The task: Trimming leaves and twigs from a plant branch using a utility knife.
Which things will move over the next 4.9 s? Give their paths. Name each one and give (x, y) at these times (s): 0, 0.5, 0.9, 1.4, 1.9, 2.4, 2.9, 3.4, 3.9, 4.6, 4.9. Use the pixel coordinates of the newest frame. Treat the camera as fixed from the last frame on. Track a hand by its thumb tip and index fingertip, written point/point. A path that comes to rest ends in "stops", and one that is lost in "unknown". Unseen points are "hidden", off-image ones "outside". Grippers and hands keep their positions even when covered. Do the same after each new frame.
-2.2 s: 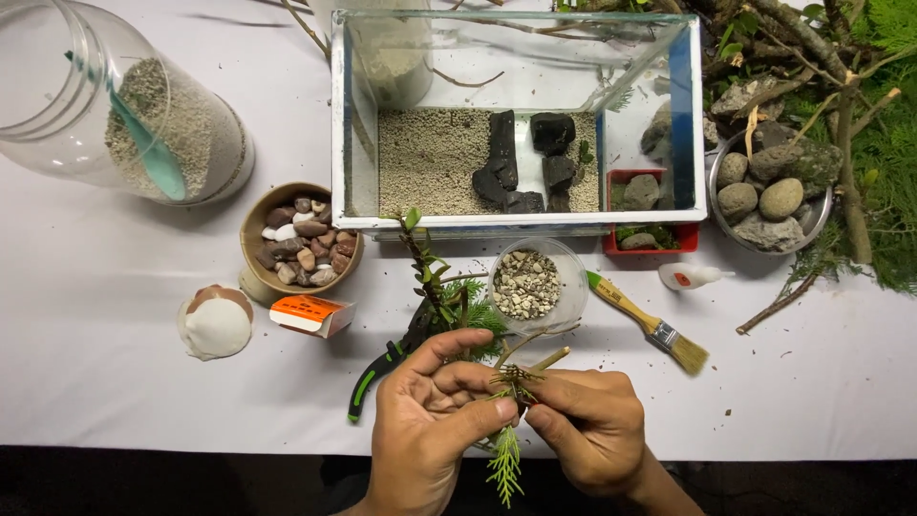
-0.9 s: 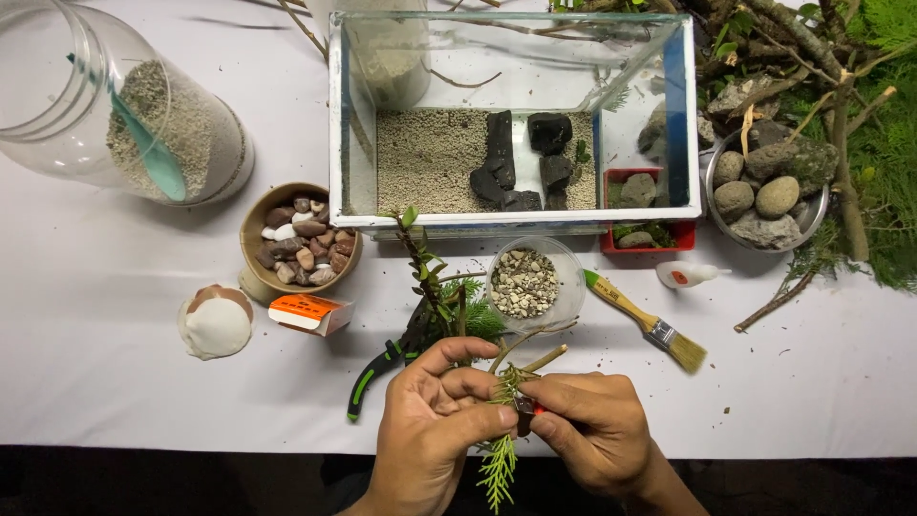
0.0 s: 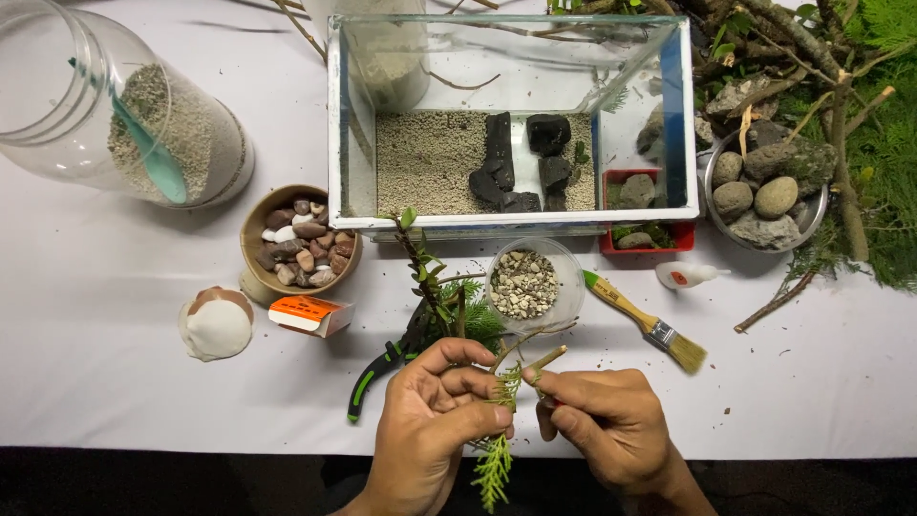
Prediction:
green conifer sprig: (496, 453) (495, 446) (483, 438) (493, 469) (490, 415) (478, 414) (501, 417) (525, 417) stops
red utility knife: (526, 413) (526, 418) hidden hidden hidden (581, 398) (587, 411) (596, 417) (551, 424) (544, 412) (540, 407)
left hand: (513, 413)/(493, 364) (512, 411)/(485, 369) (502, 399)/(460, 372) (512, 421)/(458, 389) (499, 386)/(462, 342) (510, 400)/(492, 363) (495, 385)/(500, 364) (526, 419)/(506, 381) (511, 402)/(489, 384) (513, 408)/(469, 397) (513, 407)/(471, 403)
right hand: (556, 412)/(529, 371) (531, 423)/(511, 397) (518, 412)/(514, 377) (563, 365)/(567, 328) (631, 331)/(625, 287) (530, 398)/(525, 384) (532, 405)/(526, 400) (558, 444)/(542, 359) (548, 439)/(520, 356) (543, 423)/(518, 364) (536, 419)/(519, 361)

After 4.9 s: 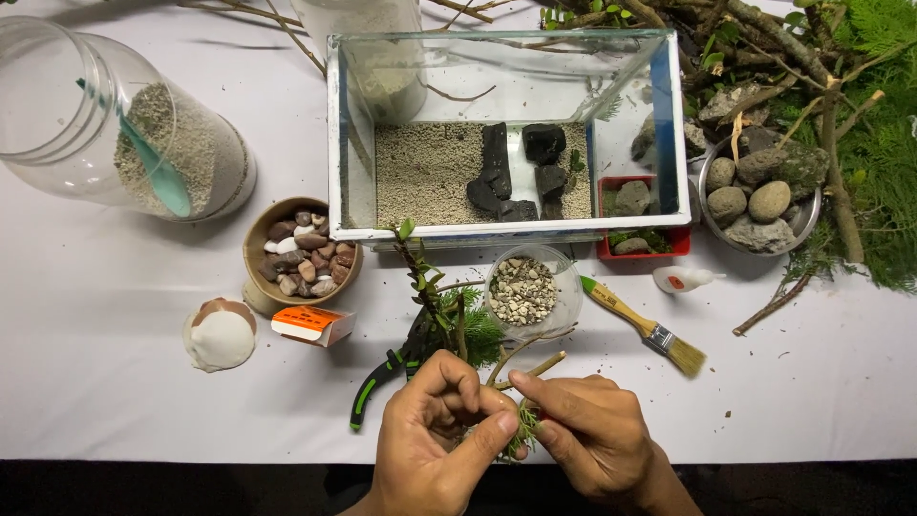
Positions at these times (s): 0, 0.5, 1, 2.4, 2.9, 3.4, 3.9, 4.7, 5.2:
green conifer sprig: (521, 429) (518, 423) (507, 417) (447, 389) (466, 389) (492, 401) (554, 404) (643, 409) (657, 394)
red utility knife: (540, 416) (543, 417) (545, 418) (672, 369) (625, 342) (605, 333) (615, 337) stops
forked branch with round leaves: (433, 304) (433, 304) (433, 304) (433, 304) (433, 304) (433, 304) (433, 304) (455, 326) (443, 326)
left hand: (514, 416)/(472, 412) (512, 412)/(469, 411) (497, 406)/(463, 422) (451, 391)/(416, 368) (466, 391)/(442, 361) (507, 403)/(502, 369) (548, 416)/(534, 383) (565, 397)/(560, 401) (564, 386)/(566, 386)
right hand: (537, 427)/(519, 370) (531, 419)/(512, 379) (541, 427)/(527, 368) (655, 346)/(663, 322) (608, 328)/(609, 289) (595, 337)/(592, 304) (597, 391)/(580, 377) (633, 385)/(641, 368) (613, 373)/(625, 368)

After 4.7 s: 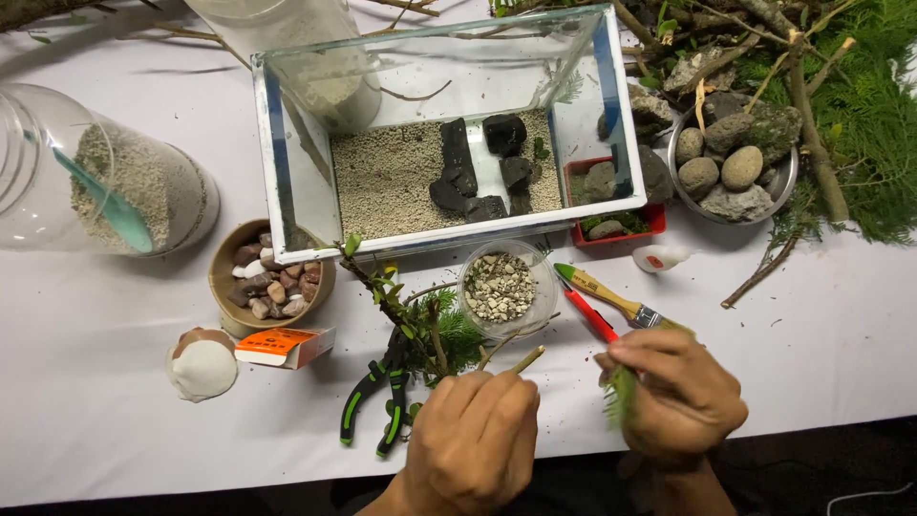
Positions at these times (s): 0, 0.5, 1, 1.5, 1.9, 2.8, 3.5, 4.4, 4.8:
green conifer sprig: (622, 393) (632, 377) (630, 451) (571, 496) (567, 502) (566, 501) (561, 502) (547, 504) (520, 489)
forked branch with round leaves: (408, 331) (396, 333) (390, 330) stops
left hand: (530, 391)/(527, 396) (528, 380)/(531, 380) (502, 421)/(469, 456) (488, 445)/(483, 458) (487, 453)/(490, 461) (482, 462)/(494, 461) (483, 460)/(493, 459) (480, 466)/(495, 458) (472, 459)/(492, 452)
right hand: (610, 369)/(617, 351) (587, 359)/(598, 353) (564, 439)/(578, 420) (584, 502)/(542, 464) (561, 501)/(536, 468) (565, 501)/(533, 465) (545, 496)/(527, 474) (522, 488)/(519, 477) (531, 477)/(509, 448)

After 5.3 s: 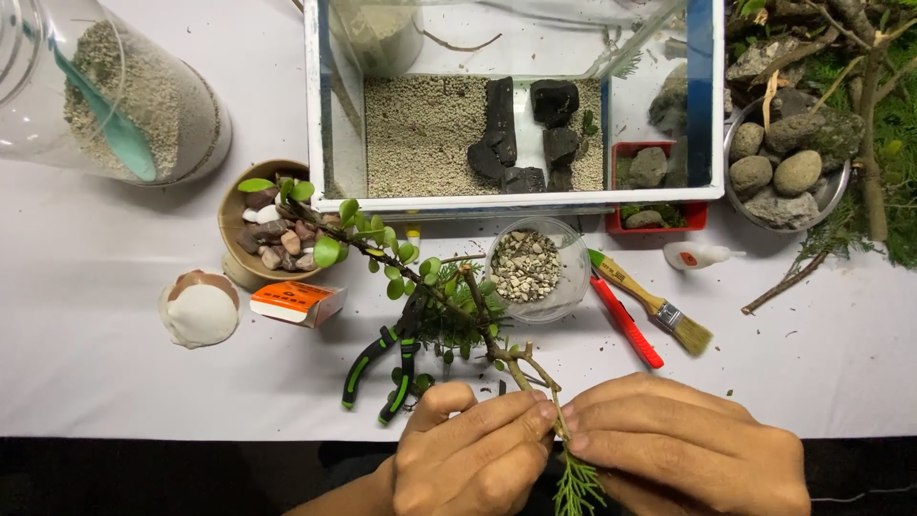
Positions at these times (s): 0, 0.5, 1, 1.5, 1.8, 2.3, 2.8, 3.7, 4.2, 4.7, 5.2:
green conifer sprig: (576, 483) (581, 485) (574, 485) (589, 484) (593, 480) (591, 484) (594, 489) (590, 491) (584, 487) (574, 489) (589, 485)
right hand: (572, 468)/(565, 446) (576, 461)/(567, 444) (565, 454)/(567, 445) (588, 456)/(567, 440) (602, 452)/(565, 437) (601, 456)/(566, 441) (589, 477)/(564, 447) (582, 462)/(568, 450) (575, 462)/(570, 444) (580, 468)/(563, 450) (576, 439)/(572, 440)

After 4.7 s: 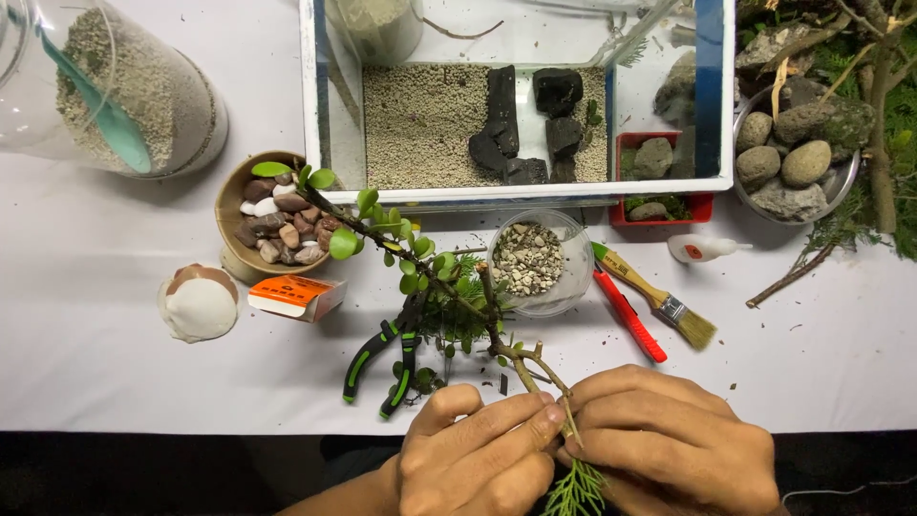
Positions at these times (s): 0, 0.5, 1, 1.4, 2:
right hand: (583, 466)/(566, 448) (580, 436)/(575, 437) (582, 441)/(577, 435) (551, 468)/(583, 437) (608, 452)/(580, 443)

